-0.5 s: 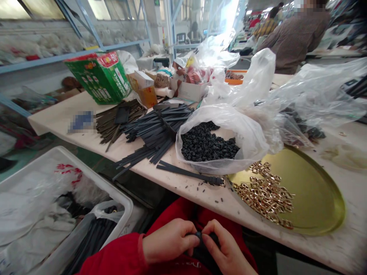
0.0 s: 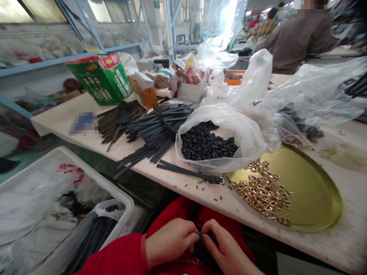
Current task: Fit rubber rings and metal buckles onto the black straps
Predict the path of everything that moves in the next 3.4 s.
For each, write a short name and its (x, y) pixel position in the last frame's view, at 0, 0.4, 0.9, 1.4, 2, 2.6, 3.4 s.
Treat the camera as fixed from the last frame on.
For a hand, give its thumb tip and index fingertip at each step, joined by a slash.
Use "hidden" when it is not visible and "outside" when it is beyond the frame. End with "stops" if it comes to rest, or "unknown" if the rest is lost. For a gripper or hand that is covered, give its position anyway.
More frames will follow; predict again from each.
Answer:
black strap with buckle: (199, 235) (200, 245) (195, 249) (198, 254) (199, 260) (198, 266) (199, 269)
left hand: (196, 237)/(197, 252) (197, 249)/(196, 257) (197, 255)/(196, 258) (197, 261)/(197, 262) (196, 265)/(194, 266) (193, 271)/(191, 271) outside/(191, 274)
right hand: (206, 237)/(203, 239) (208, 255)/(197, 245) (209, 252)/(207, 256) (207, 258)/(203, 261) (206, 262)/(201, 262) (204, 269)/(200, 267) outside/(194, 266)

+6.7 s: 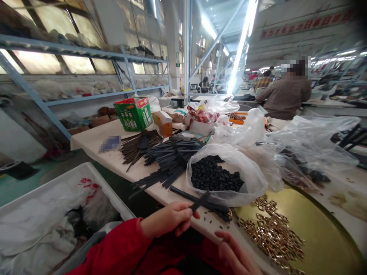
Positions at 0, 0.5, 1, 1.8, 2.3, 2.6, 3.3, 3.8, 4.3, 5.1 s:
black strap: (198, 203) (193, 226) (194, 202) (201, 203) (207, 211) (208, 214) (205, 223) (204, 228) (218, 227) (215, 219)
black rubber ring: hidden hidden hidden (220, 188) (217, 207) (216, 212) (211, 222) (208, 227) hidden hidden
left hand: (193, 210)/(198, 217) (193, 225)/(201, 232) (193, 204)/(198, 210) (201, 206)/(207, 210) (205, 213)/(209, 222) (206, 216)/(209, 225) (202, 223)/(204, 236) (202, 229)/(201, 244) (211, 228)/(216, 222) (209, 228)/(210, 237)

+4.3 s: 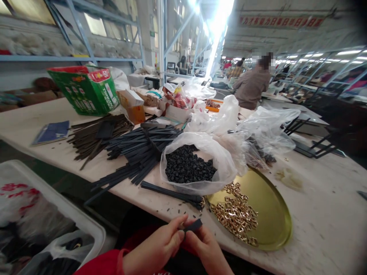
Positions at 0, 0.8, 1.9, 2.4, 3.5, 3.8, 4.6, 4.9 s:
black strap: (192, 226) (188, 217) (177, 208) (179, 221) (185, 226) (184, 218) (177, 199) (175, 194)
gold metal buckle: hidden hidden (182, 215) (188, 214) (177, 224) (175, 218) hidden hidden
left hand: (184, 231)/(189, 220) (182, 229)/(183, 237) (180, 215)/(181, 218) (173, 224)/(176, 234) (178, 228)/(176, 234) (180, 220)/(174, 225) (174, 204)/(176, 208) (176, 197)/(176, 202)
right hand: (189, 231)/(187, 225) (223, 202)/(221, 204) (179, 224)/(180, 228) (191, 214)/(192, 208) (179, 226)/(182, 228) (180, 222)/(179, 228) (197, 169)/(195, 170) (194, 181)/(191, 178)

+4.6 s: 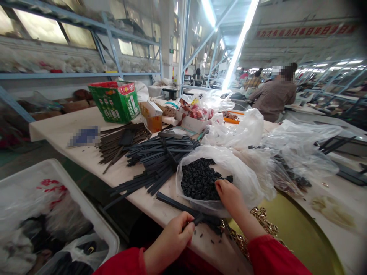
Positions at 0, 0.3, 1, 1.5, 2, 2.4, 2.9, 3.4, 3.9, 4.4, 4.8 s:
black strap: (197, 219) (196, 214) (200, 226) (198, 227) (200, 232) (200, 240) (199, 246) (202, 248) (207, 251) (196, 255) (198, 256)
gold metal buckle: hidden hidden (195, 227) (193, 230) hidden hidden hidden hidden (196, 249) (207, 256) (212, 259)
black rubber ring: hidden (214, 204) (209, 231) (205, 233) (209, 229) (207, 237) (204, 243) (205, 248) (202, 252) (204, 256) (205, 258)
left hand: (194, 225)/(196, 229) (198, 217)/(197, 223) (205, 233)/(205, 230) (203, 233)/(203, 235) (199, 235)/(203, 243) (199, 244)/(203, 256) (197, 249)/(198, 263) (203, 255)/(208, 261) (197, 256)/(202, 242) (200, 258)/(195, 250) (203, 267)/(204, 266)
right hand: (217, 185)/(214, 187) (216, 200)/(212, 197) (210, 227)/(208, 227) (204, 237)/(206, 234) (212, 233)/(212, 228) (210, 237)/(207, 229) (208, 245)/(200, 233) (210, 247)/(201, 241) (216, 249)/(205, 256) (206, 263)/(207, 264) (210, 251)/(214, 262)

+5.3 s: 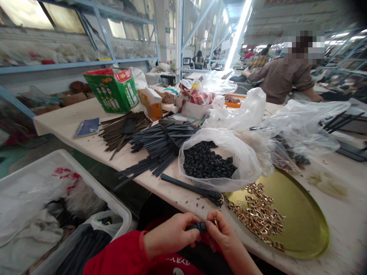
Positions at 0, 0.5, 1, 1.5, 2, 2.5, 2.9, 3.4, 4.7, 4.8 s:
black strap: (196, 226) (201, 228) (201, 232) (200, 232) (201, 228) (201, 207) (199, 188) (192, 192) stops
black strap: hidden hidden hidden hidden hidden hidden hidden hidden (195, 204) (196, 190)
gold metal buckle: (216, 222) (215, 226) (217, 231) (217, 233) hidden hidden hidden hidden hidden hidden
left hand: (199, 235)/(205, 232) (203, 234)/(206, 230) (205, 237)/(199, 249) (198, 235)/(195, 251) (201, 236)/(199, 245) (200, 211)/(196, 210) (195, 191)/(191, 190) (163, 162)/(164, 160) (191, 218)/(194, 219) (194, 202)/(197, 204)
right hand: (206, 221)/(208, 226) (204, 223)/(206, 229) (207, 228)/(205, 234) (206, 230)/(200, 228) (204, 233)/(197, 229) (208, 214)/(203, 208) (208, 203)/(206, 196) (206, 204)/(207, 194) (205, 186)/(208, 196) (209, 179)/(208, 185)

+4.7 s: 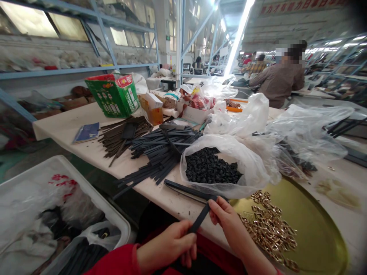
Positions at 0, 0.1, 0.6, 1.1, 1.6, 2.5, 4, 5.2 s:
black strap: (200, 218) (200, 202) (193, 196) (205, 202) (205, 211) (204, 235) (208, 217) (208, 223)
black rubber ring: hidden hidden hidden (224, 181) (223, 203) hidden hidden hidden
left hand: (196, 236)/(200, 237) (199, 217)/(202, 218) (194, 204)/(199, 203) (202, 209)/(205, 217) (199, 220)/(204, 230) (199, 239)/(199, 247) (204, 223)/(203, 235) (208, 234)/(215, 235)
right hand: (211, 198)/(213, 209) (214, 190)/(213, 197) (222, 180)/(219, 180) (225, 180)/(220, 175) (225, 203)/(218, 193) (208, 239)/(198, 234) (250, 211)/(246, 211) (211, 232)/(207, 227)

